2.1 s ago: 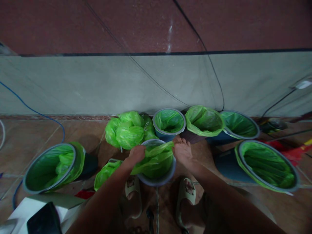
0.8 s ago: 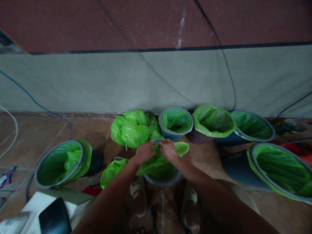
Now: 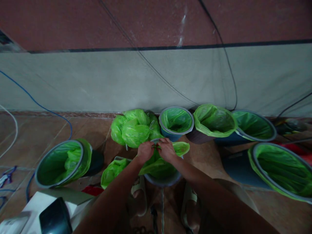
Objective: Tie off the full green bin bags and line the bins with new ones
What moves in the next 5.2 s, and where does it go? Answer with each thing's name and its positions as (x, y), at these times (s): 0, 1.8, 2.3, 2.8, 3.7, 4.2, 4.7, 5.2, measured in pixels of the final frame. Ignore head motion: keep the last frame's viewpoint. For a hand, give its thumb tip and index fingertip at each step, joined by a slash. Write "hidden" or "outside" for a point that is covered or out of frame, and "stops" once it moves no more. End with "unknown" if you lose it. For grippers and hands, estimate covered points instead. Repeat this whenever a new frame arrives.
left hand: (153, 147)/(154, 147) (163, 151)/(167, 141) (160, 161)/(162, 159) (161, 159)/(162, 159) (161, 134)/(161, 131) (149, 134)/(153, 133) (163, 139)/(165, 144) (172, 156)/(169, 159)

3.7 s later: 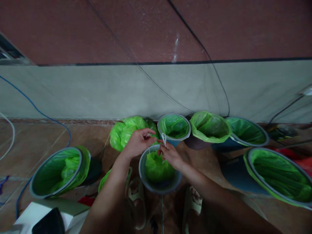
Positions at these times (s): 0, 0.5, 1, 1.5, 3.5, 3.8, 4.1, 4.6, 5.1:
left hand: (159, 140)/(159, 137) (148, 141)/(151, 140) (161, 145)/(163, 150) (170, 162)/(168, 165) (158, 151)/(154, 156) unknown
right hand: (159, 146)/(155, 144) (158, 145)/(158, 151) (172, 136)/(170, 139) (168, 136)/(163, 139) (170, 148)/(174, 154) (170, 152)/(175, 156) (164, 148)/(171, 155) (168, 137)/(164, 146) (161, 153)/(161, 147)

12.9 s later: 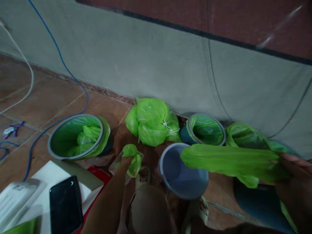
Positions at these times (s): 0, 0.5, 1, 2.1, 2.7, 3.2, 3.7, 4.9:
empty green bin bag: hidden (219, 154) (231, 180) (206, 177) (204, 175) (193, 176) (195, 187) (199, 187)

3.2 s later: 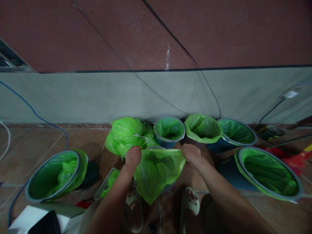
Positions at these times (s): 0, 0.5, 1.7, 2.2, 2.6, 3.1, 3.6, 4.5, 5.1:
empty green bin bag: (157, 172) (158, 179) (160, 178) (160, 178) (159, 175) (161, 178) (160, 177) (163, 172) (163, 173)
left hand: (138, 151)/(140, 151) (152, 153)/(153, 154) (157, 153)/(157, 155) (157, 152)/(158, 154) (150, 152)/(151, 151) (157, 155)/(157, 152) (153, 152)/(157, 152) (149, 149)/(149, 151) (149, 149)/(151, 150)
right hand: (184, 151)/(183, 154) (160, 155)/(158, 152) (164, 152)/(163, 156) (161, 152)/(161, 154) unknown

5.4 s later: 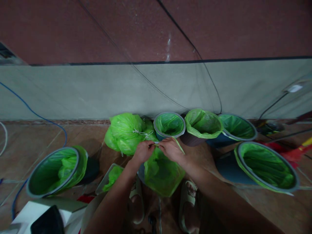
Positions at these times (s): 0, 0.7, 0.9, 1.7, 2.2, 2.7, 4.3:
empty green bin bag: (164, 170) (160, 164) (159, 166) (167, 162) (169, 159) (157, 161) (164, 159)
left hand: (154, 147)/(156, 148) (143, 144)/(144, 144) (146, 143)/(147, 143) (144, 144)/(147, 143) (139, 145)/(142, 144) (131, 147)/(132, 147) (145, 145)/(146, 145)
right hand: (160, 146)/(159, 147) (177, 147)/(176, 147) (171, 152)/(170, 142) (173, 145)/(172, 136) (183, 138)/(181, 140) (183, 147)/(183, 146) unknown

